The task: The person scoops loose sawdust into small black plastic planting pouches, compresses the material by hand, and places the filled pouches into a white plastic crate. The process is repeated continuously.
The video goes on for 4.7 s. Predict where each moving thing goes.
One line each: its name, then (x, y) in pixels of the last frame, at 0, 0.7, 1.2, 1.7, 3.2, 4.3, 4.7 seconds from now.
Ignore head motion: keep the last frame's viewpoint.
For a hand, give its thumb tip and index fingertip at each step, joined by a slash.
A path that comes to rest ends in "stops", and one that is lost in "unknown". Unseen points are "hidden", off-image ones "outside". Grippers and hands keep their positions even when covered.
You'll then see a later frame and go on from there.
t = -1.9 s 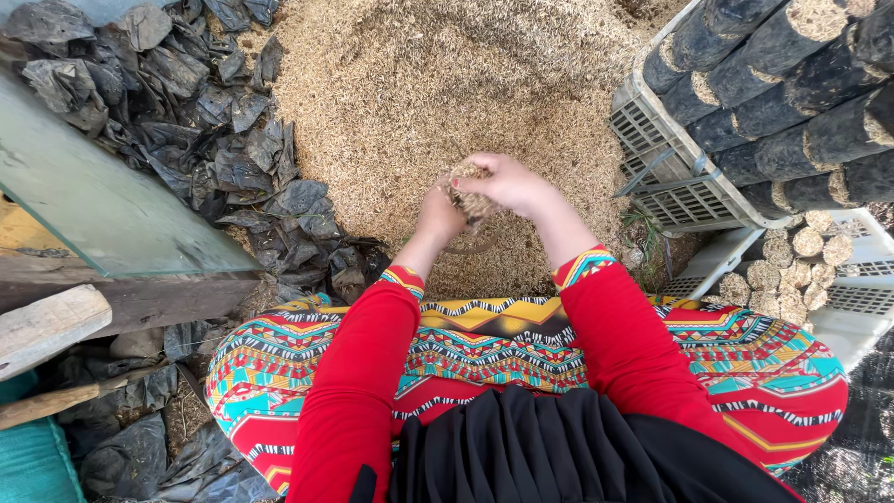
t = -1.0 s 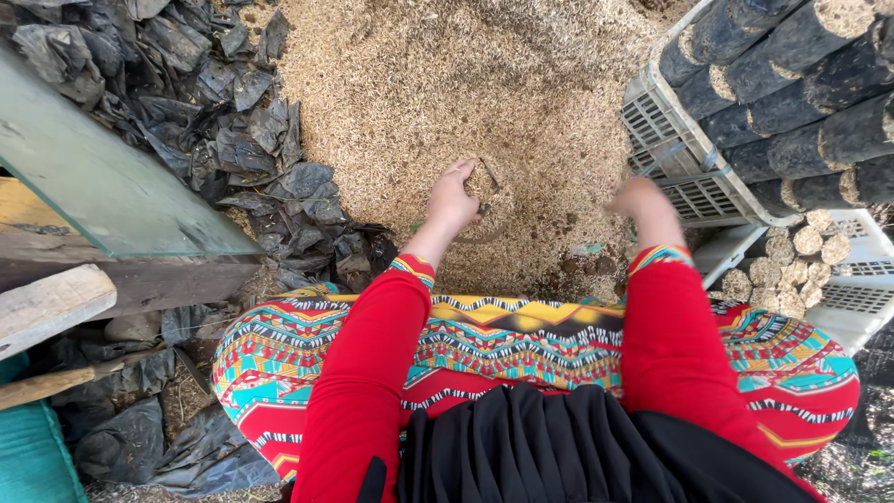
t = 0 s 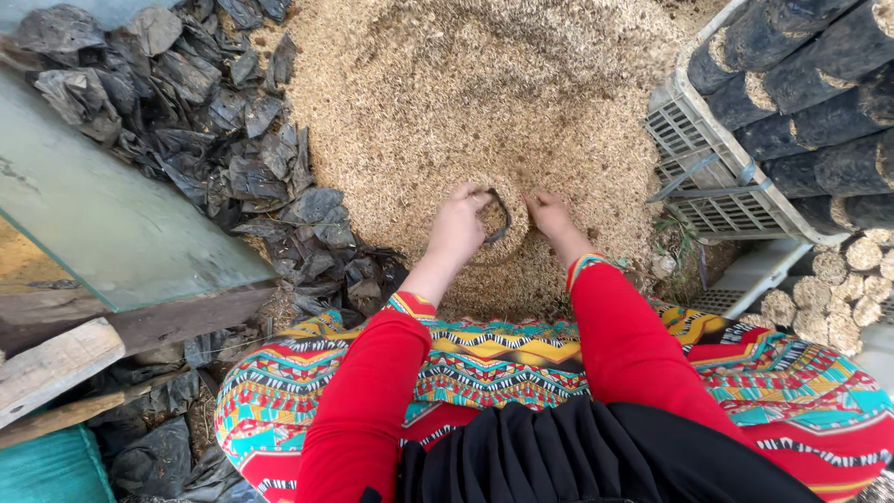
black plastic planting pouch: (490, 217) (479, 218) (485, 223) (490, 223) (486, 210) (486, 226) (474, 225)
left hand: (472, 218)/(492, 197) (472, 216)/(476, 208) (466, 223)/(463, 201) (465, 217)/(476, 211) (470, 230)/(470, 195) (476, 209)/(467, 210) (462, 208)/(450, 214)
right hand: (523, 201)/(531, 199) (492, 217)/(485, 199) (544, 239)/(552, 248) (530, 239)/(534, 232) (489, 211)/(496, 194) (509, 217)/(506, 203) (485, 230)/(475, 219)

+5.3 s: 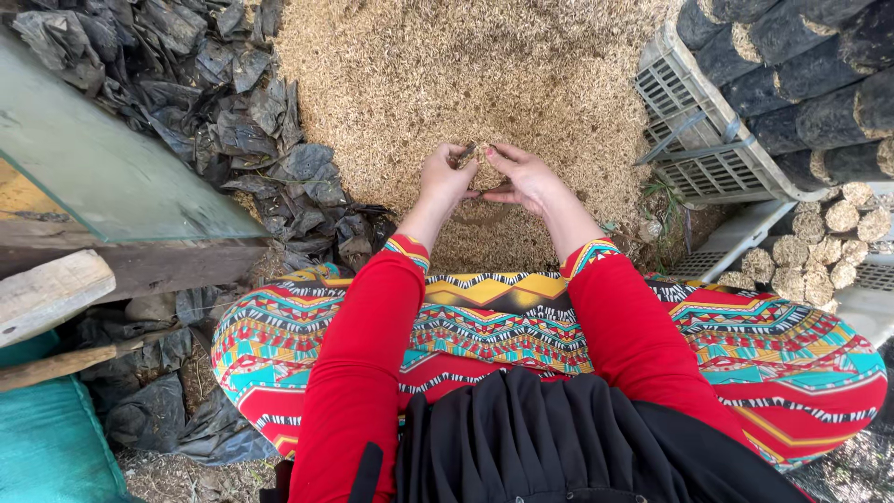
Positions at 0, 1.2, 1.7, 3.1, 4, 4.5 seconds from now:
black plastic planting pouch: (482, 170) (471, 158) (473, 165) (482, 157) (485, 142) (487, 157)
left hand: (477, 162)/(467, 154) (460, 158)/(451, 160) (458, 157)/(446, 155) (467, 142)/(460, 149) (478, 136)/(468, 139) (482, 145)/(478, 139)
right hand: (489, 155)/(491, 148) (465, 142)/(475, 128) (483, 142)/(482, 134) (489, 155)/(479, 144) (485, 129)/(487, 120) (488, 138)/(489, 131)

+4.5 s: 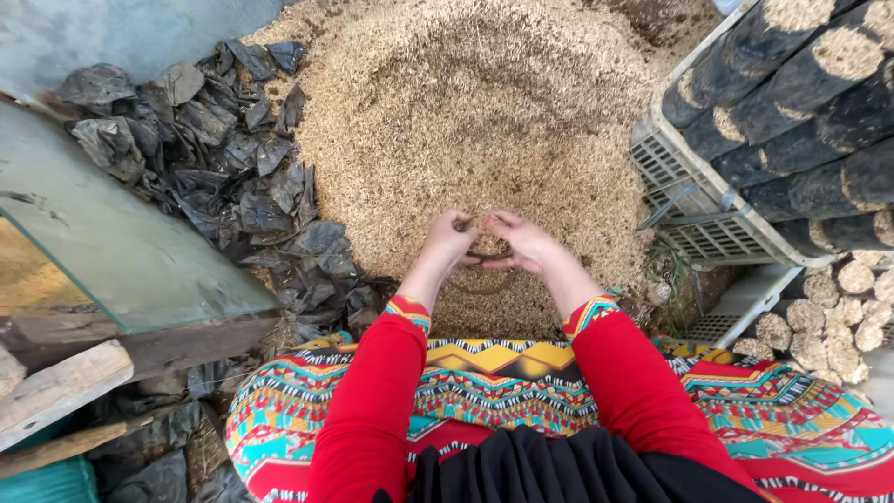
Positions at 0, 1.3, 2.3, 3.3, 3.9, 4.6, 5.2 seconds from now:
left hand: (480, 227)/(475, 221) (470, 226)/(465, 222) (468, 221)/(457, 223) (458, 219)/(454, 227) (472, 222)/(464, 215) (458, 218)/(451, 224) (456, 230)/(451, 232)
right hand: (485, 221)/(485, 212) (480, 223)/(484, 212) (503, 254)/(501, 224) (483, 238)/(475, 229) (483, 219)/(483, 214) (467, 229)/(464, 212) (473, 229)/(482, 218)

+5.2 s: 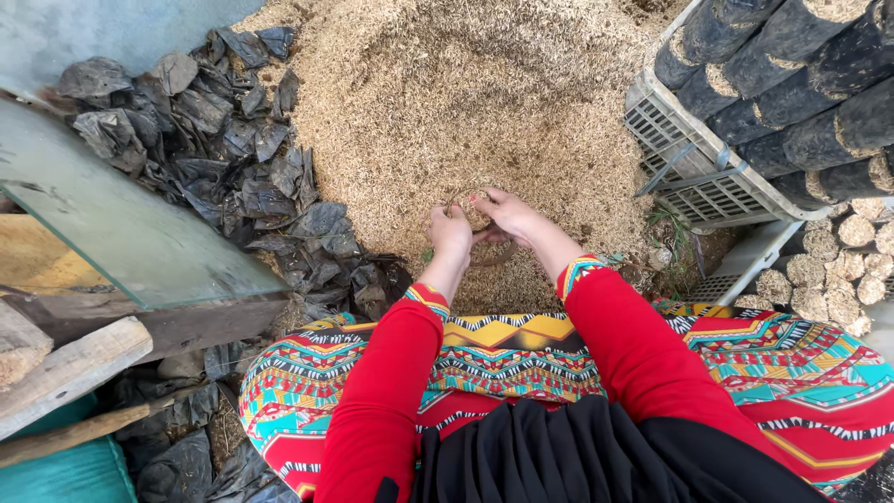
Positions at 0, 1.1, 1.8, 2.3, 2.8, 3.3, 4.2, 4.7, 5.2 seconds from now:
black plastic planting pouch: (474, 214) (486, 195) (489, 201) (647, 137) outside outside hidden hidden hidden
black plastic planting pouch: hidden hidden hidden hidden hidden hidden hidden (378, 296) (403, 310)
left hand: (457, 203)/(453, 206) (476, 183)/(471, 170) (479, 188)/(472, 175) (656, 194)/(644, 108) outside outside (459, 195)/(454, 197) (392, 297)/(384, 289) (393, 299)/(382, 293)
right hand: (473, 200)/(483, 189) (489, 183)/(487, 169) (493, 195)/(496, 174) (665, 129)/(643, 110) (841, 152)/(822, 134) (795, 172)/(789, 148) (515, 213)/(494, 202) (435, 303)/(429, 296) (445, 285)/(438, 279)

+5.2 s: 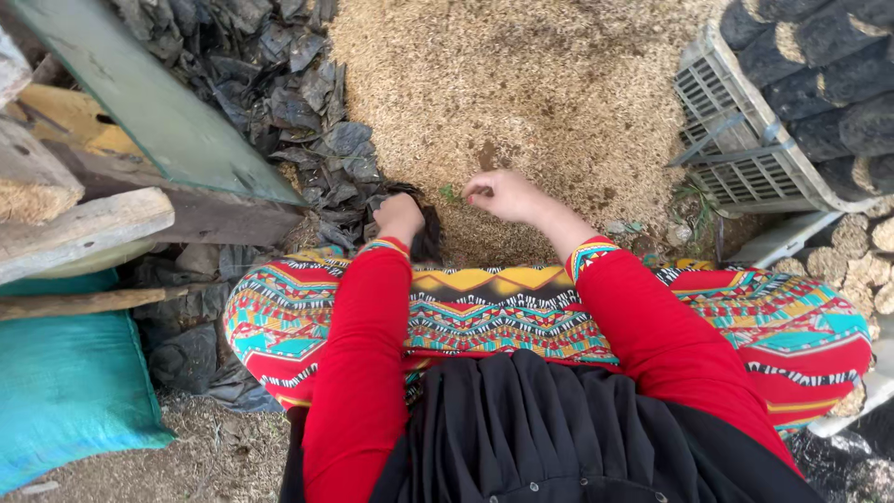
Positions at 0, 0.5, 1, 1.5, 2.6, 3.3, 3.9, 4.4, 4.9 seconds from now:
black plastic planting pouch: (423, 226) (492, 148) (510, 149) (498, 172) (476, 153) (504, 119) (529, 144) (510, 148) (520, 143)
left hand: (416, 213)/(406, 205) (461, 128)/(468, 133) (487, 151)/(486, 141) (488, 154)/(490, 142) (451, 156)/(463, 138) (479, 121)/(495, 97) (509, 149)/(515, 120) (509, 151)/(510, 124) (499, 154)/(516, 144)
right hand: (473, 201)/(468, 195) (488, 147)/(486, 133) (531, 135)/(537, 135) (510, 156)/(510, 147) (522, 154)/(500, 152) (510, 103)/(525, 91) (536, 82)/(525, 90) (521, 139)/(507, 133) (546, 119)/(569, 114)

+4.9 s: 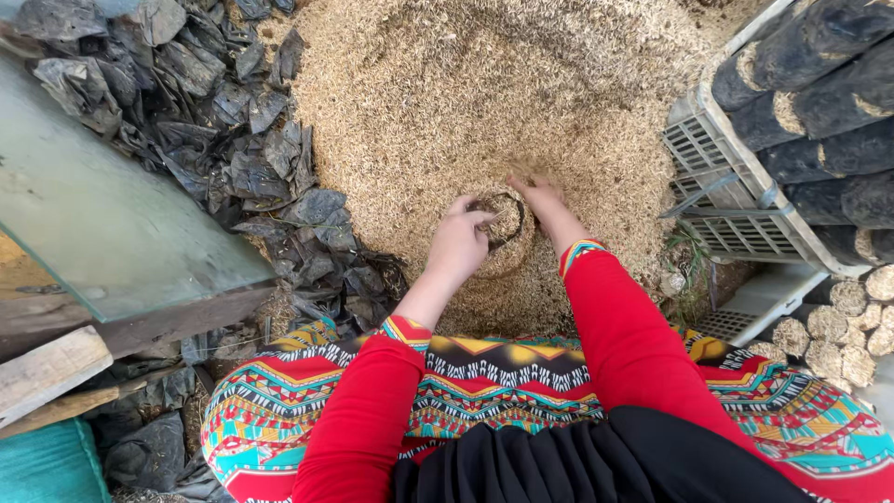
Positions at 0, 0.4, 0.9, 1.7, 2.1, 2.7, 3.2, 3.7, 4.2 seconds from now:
black plastic planting pouch: (497, 219) (495, 219) (483, 218) (481, 227) (493, 226) (478, 227) (476, 221) (484, 226) (457, 184)
left hand: (476, 233)/(493, 220) (474, 227)/(477, 223) (461, 228)/(466, 215) (466, 215)/(481, 204) (466, 223)/(479, 206) (459, 229)/(471, 201) (456, 227)/(467, 199) (472, 221)/(459, 219) (434, 191)/(429, 191)
right hand: (520, 182)/(541, 174) (528, 193)/(526, 172) (483, 237)/(467, 218) (486, 181)/(497, 162) (508, 204)/(498, 173) (485, 235)/(478, 232) (479, 229)/(476, 217) (493, 214)/(492, 214) (453, 250)/(460, 211)

